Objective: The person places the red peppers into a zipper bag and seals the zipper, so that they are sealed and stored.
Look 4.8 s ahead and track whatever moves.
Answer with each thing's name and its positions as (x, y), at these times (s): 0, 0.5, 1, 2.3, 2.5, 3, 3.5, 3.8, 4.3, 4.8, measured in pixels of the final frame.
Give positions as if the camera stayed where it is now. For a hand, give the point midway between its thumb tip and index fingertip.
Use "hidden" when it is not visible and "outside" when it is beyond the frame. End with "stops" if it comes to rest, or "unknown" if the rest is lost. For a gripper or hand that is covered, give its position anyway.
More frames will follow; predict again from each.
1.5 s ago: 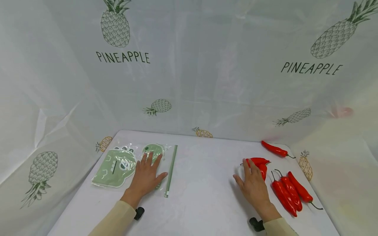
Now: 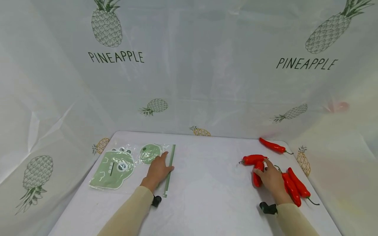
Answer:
clear zipper bag with green dinosaur print: (133, 167) (135, 167) (141, 168) (153, 170) (155, 170) (155, 170) (159, 170) (161, 171) stops
red pepper: (258, 174) (256, 175) (256, 176) (253, 176) (253, 176) (252, 174) (222, 172) (202, 174) (193, 174) (198, 177)
left hand: (169, 161) (166, 165) (172, 168) (183, 168) (184, 168) (184, 167) (188, 168) (191, 168) (192, 170) (193, 166)
right hand: (264, 167) (262, 169) (262, 171) (260, 170) (260, 170) (258, 168) (226, 164) (203, 166) (194, 165) (198, 169)

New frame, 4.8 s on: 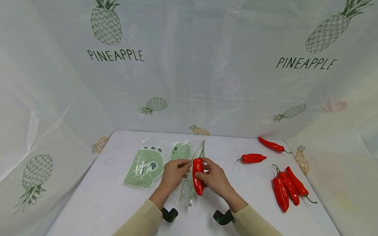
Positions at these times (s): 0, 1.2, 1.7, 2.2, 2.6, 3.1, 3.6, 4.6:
red pepper: (198, 176) (195, 172) (193, 170) (177, 178) (177, 178) hidden hidden hidden
left hand: (192, 165) (192, 163) (191, 165) (186, 161) (185, 161) (185, 163) stops
right hand: (198, 168) (195, 163) (192, 164) (193, 163) (193, 161) (204, 158) (234, 160) (289, 182)

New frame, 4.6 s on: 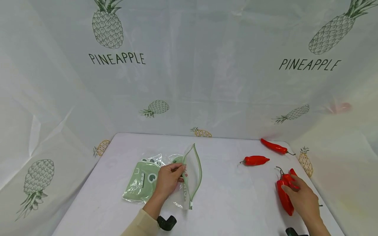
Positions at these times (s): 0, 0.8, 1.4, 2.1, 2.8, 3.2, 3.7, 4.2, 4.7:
red pepper: (285, 197) (275, 191) (263, 182) (243, 175) (213, 172) (200, 177) (199, 177) (198, 178) (185, 185)
left hand: (186, 168) (185, 169) (186, 169) (187, 169) (189, 169) (191, 170) (195, 171) (193, 167) (194, 168)
right hand: (293, 185) (280, 186) (269, 176) (247, 169) (214, 164) (199, 169) (197, 168) (197, 170) (196, 166)

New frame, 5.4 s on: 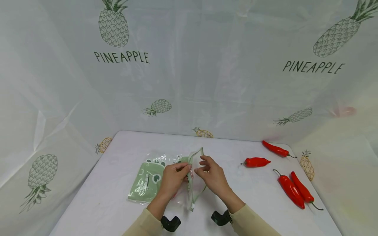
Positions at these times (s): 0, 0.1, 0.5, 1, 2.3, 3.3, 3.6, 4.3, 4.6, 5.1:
red pepper: (291, 191) (291, 191) (291, 191) (291, 191) (291, 191) (279, 190) (276, 189) (267, 180) (261, 176) (251, 174)
right hand: (198, 165) (199, 164) (204, 164) (225, 162) (290, 175) (283, 181) (280, 180) (273, 170) (267, 167) (256, 165)

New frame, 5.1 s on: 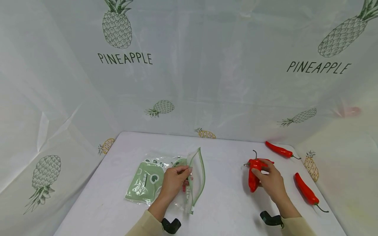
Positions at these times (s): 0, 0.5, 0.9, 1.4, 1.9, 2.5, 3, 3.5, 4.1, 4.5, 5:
clear zipper bag with green dinosaur print: (164, 181) (164, 181) (165, 181) (166, 181) (167, 182) (173, 183) (172, 183) (172, 183) (170, 183) stops
red pepper: (255, 175) (246, 174) (237, 173) (219, 177) (207, 184) (205, 180) (202, 179) (201, 177) (196, 179) (187, 186) (187, 186)
left hand: (193, 171) (193, 171) (193, 171) (194, 171) (197, 172) (204, 175) (198, 168) (202, 172) (197, 169) stops
right hand: (259, 167) (250, 165) (241, 165) (220, 167) (205, 174) (205, 169) (204, 169) (201, 170) (199, 175) (204, 171) (208, 169)

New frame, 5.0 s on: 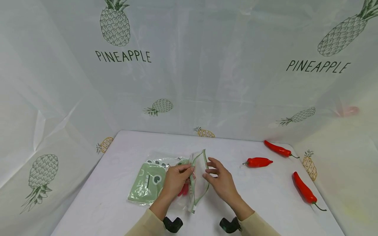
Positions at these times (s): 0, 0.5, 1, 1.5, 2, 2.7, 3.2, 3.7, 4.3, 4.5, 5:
red pepper: (304, 189) (304, 189) (304, 189) (304, 189) (304, 189) (302, 188) (298, 187) (291, 181) (279, 174) (276, 171) (266, 168)
right hand: (207, 168) (216, 166) (234, 163) (258, 165) (287, 168) (312, 183) (305, 189) (299, 182) (289, 171) (286, 169) (275, 165)

